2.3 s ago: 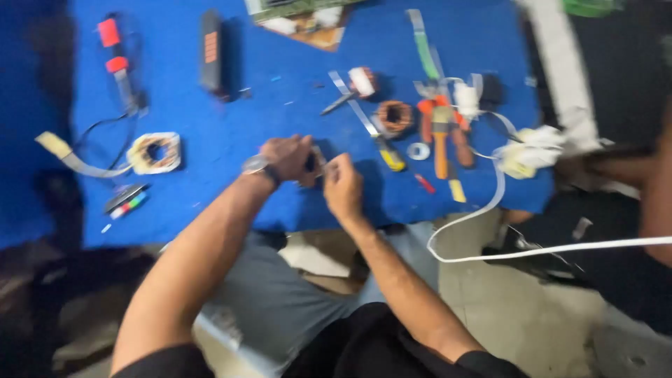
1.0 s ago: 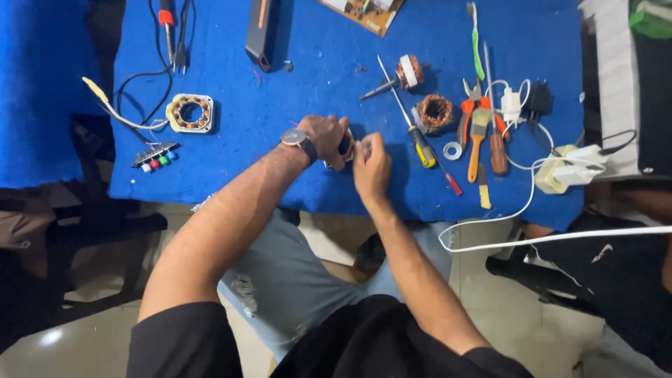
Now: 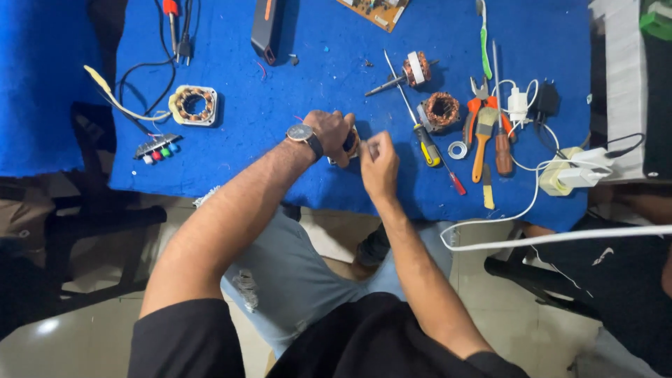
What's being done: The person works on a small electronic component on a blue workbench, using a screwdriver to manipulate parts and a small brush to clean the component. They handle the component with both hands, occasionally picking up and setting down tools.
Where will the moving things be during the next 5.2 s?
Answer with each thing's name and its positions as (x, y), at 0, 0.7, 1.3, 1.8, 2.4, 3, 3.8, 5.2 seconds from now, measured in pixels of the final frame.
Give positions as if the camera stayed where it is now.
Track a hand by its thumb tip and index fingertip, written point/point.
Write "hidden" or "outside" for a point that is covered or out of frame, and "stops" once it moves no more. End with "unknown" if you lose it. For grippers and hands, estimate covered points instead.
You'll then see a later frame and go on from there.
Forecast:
small gray scraping tool: (370, 149) (369, 142) (370, 145) (368, 152) (369, 153) (368, 156) (368, 147) (380, 136)
left hand: (346, 163)/(345, 126) (347, 167)/(344, 128) (346, 165)/(344, 128) (347, 163)/(343, 127) (347, 166)/(343, 127) (348, 166)/(343, 126) (349, 161)/(340, 125) (364, 172)/(334, 122)
right hand: (363, 143)/(368, 143) (361, 136)/(367, 137) (363, 139)/(368, 140) (362, 146)/(367, 147) (362, 147)/(367, 149) (361, 149)/(367, 150) (361, 142)/(367, 143) (374, 128)/(372, 136)

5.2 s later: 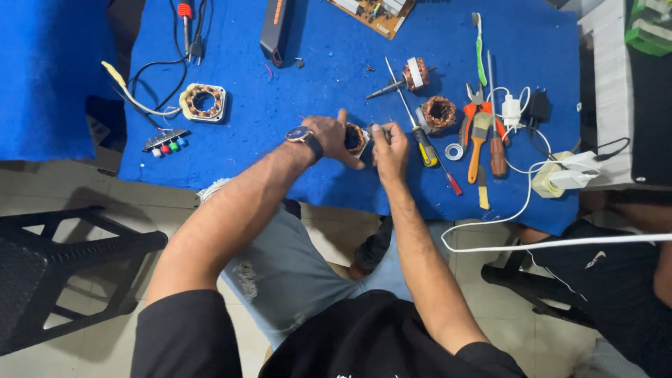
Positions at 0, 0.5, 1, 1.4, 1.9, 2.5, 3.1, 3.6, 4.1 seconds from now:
left hand: (365, 168)/(338, 120) (353, 171)/(353, 129) (352, 168)/(353, 126) stops
right hand: (376, 126)/(374, 134) (371, 140)/(379, 144) (370, 138)/(378, 142) (371, 138)/(378, 142) (368, 125)/(377, 130) stops

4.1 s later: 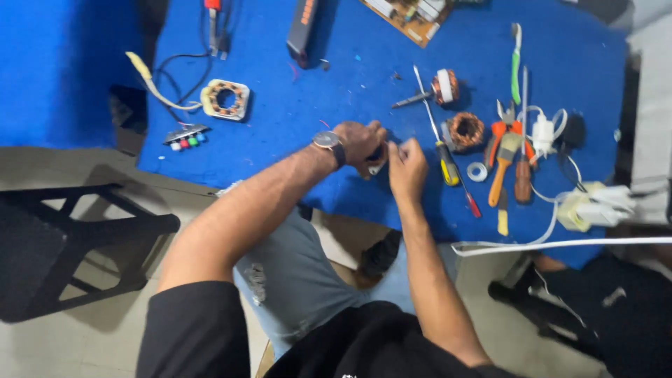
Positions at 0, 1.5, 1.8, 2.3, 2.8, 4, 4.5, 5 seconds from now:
small gray scraping tool: (399, 150) (401, 146) (392, 156) (391, 148) (391, 161) stops
left hand: (365, 177)/(377, 138) (384, 167)/(362, 130) (370, 183)/(361, 129) (371, 178)/(364, 138) stops
right hand: (391, 144)/(400, 154) (404, 146)/(398, 152) (397, 153)/(391, 158) (385, 143)/(392, 145) (384, 153)/(390, 159) (384, 149)/(390, 154) (384, 152)/(389, 148) (383, 150)/(395, 141)

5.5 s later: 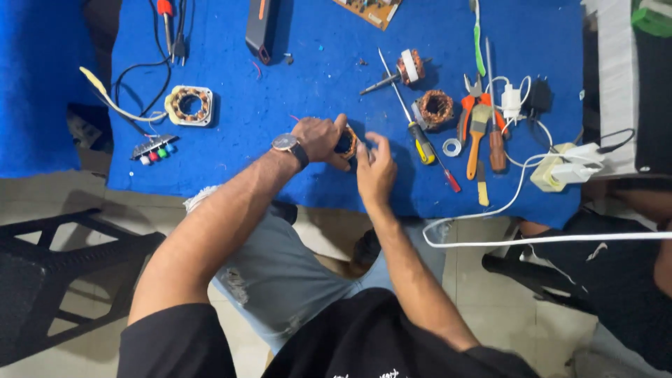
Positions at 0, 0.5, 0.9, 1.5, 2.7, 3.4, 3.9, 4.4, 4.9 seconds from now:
small gray scraping tool: (368, 150) (368, 139) (369, 143) (368, 146) (374, 144) (372, 144) (372, 139) (370, 128) (366, 141)
left hand: (348, 170)/(338, 127) (348, 171)/(339, 128) (347, 166)/(336, 124) (347, 148)/(338, 128) (353, 165)/(337, 126) (358, 163)/(337, 127) (355, 166)/(337, 126) (355, 164)/(338, 126) (350, 167)/(335, 127)
right hand: (361, 145)/(368, 136) (362, 129)/(368, 118) (362, 136)/(369, 125) (361, 138)/(367, 128) (365, 140)/(370, 142) (363, 139)/(372, 147) (361, 131)/(372, 140) (361, 125)/(369, 122) (360, 138)/(367, 133)

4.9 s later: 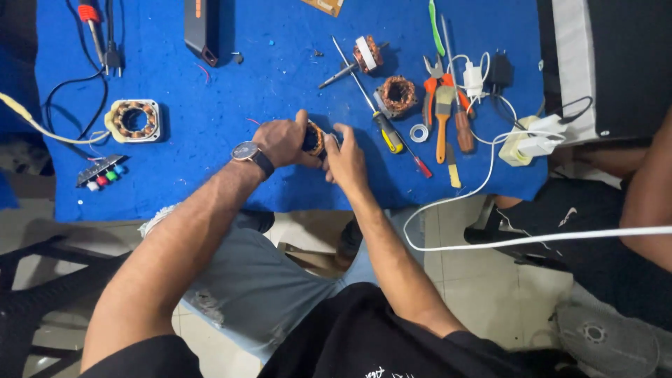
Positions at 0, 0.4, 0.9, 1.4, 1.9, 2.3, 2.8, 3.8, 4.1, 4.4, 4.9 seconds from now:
right hand: (327, 136)/(334, 129) (328, 111)/(338, 104) (328, 136)/(335, 131) (326, 134)/(335, 136) (325, 124)/(333, 127) (329, 136)/(337, 141) (328, 119)/(335, 124) (328, 126)/(336, 131) (329, 128)/(336, 133) (331, 137)/(336, 142) (335, 131)/(338, 129)

